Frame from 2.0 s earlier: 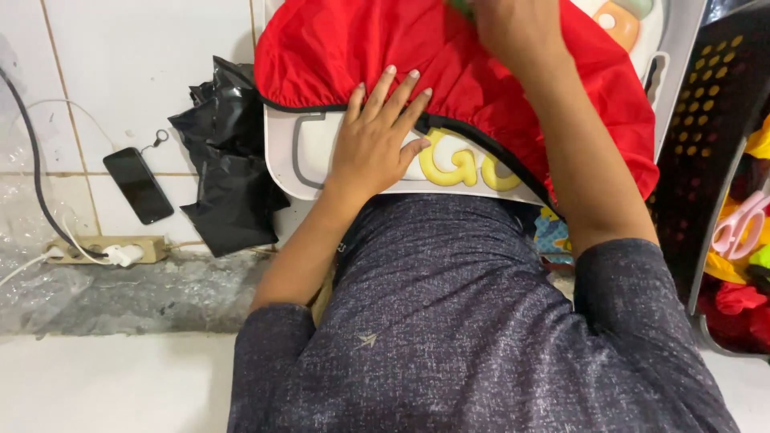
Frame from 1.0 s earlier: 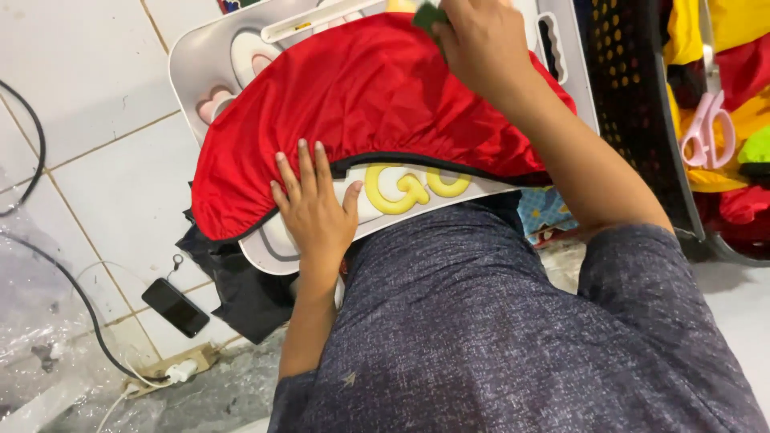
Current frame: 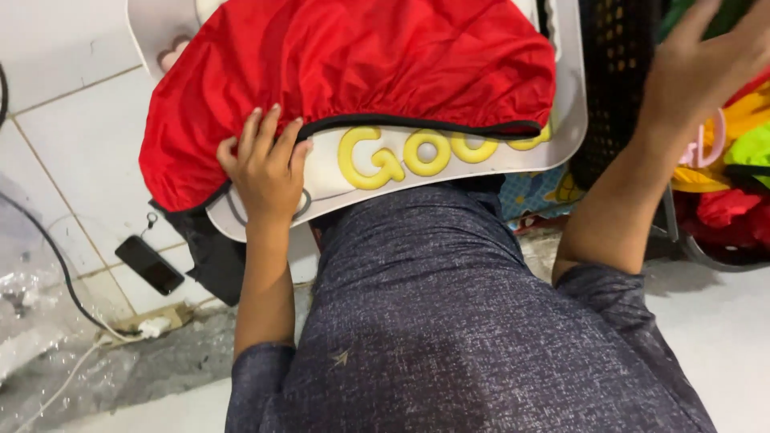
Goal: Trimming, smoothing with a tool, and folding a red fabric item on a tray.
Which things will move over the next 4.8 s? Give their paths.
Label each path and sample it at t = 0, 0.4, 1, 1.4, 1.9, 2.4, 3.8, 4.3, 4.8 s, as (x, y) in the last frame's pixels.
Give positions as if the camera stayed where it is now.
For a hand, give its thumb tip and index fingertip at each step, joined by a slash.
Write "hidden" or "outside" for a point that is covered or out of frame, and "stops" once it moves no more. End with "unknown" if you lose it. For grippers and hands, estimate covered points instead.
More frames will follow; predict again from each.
red fabric cover with black elastic trim: (355, 63) (352, 89) (333, 82) (337, 74) (345, 63) (359, 66) (367, 80) (381, 85) (380, 82)
left hand: (310, 141)/(299, 120) (305, 142)/(295, 119) (284, 124)/(269, 112) (297, 117)/(289, 119) (163, 144)/(126, 151) (163, 155)/(154, 157) (294, 155)/(307, 156) (311, 169)/(331, 160) (313, 187)/(323, 190)
right hand: outside (581, 4)/(579, 11) (412, 121)/(404, 107) (419, 117)/(422, 109) (539, 99)/(568, 87) (624, 74)/(638, 62) (357, 163)/(353, 152) (466, 72)/(481, 29) (475, 30)/outside

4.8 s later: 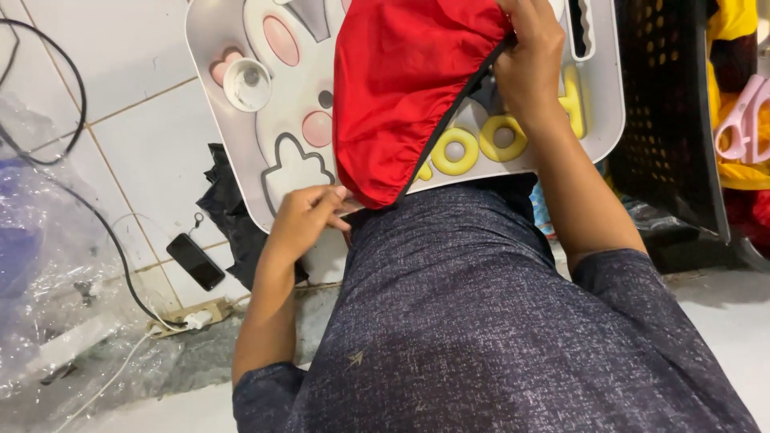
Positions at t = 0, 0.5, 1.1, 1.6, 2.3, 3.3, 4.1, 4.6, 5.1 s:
red fabric cover with black elastic trim: (403, 87) (421, 65) (408, 57) (404, 53) (417, 60) (422, 50) (422, 42) (428, 39) (402, 56)
left hand: (336, 188)/(346, 192) outside unknown
right hand: (500, 35)/(492, 1) (507, 2)/outside outside outside (434, 196)/(414, 126) (464, 100)/(477, 56) (428, 163)/(447, 89) (453, 134)/(449, 85) (452, 112)/(455, 78)

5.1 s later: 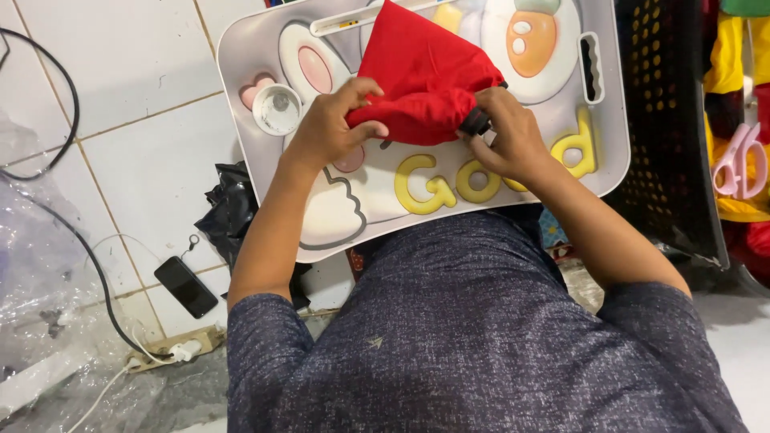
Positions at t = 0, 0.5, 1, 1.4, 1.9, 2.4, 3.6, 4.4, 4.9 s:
red fabric cover with black elastic trim: (427, 82) (430, 68) (438, 67) (431, 62) (441, 73) (453, 87) (462, 101) (458, 101) (443, 97)
left hand: (387, 139)/(378, 93) (385, 58)/(388, 11) (406, 39)/(398, 5) (430, 130)/(447, 102) (452, 145)/(440, 123) (431, 168)/(434, 145) (429, 171)/(433, 164) (430, 174)/(434, 164) (436, 190)/(442, 154)
right hand: (468, 134)/(473, 103) (480, 102)/(493, 70) (472, 98)/(495, 82) (465, 124)/(473, 108) (477, 127)/(467, 119) (493, 35)/(499, 40) (493, 45)/(488, 39) (524, 18)/(520, 6) (479, 67)/(492, 11)

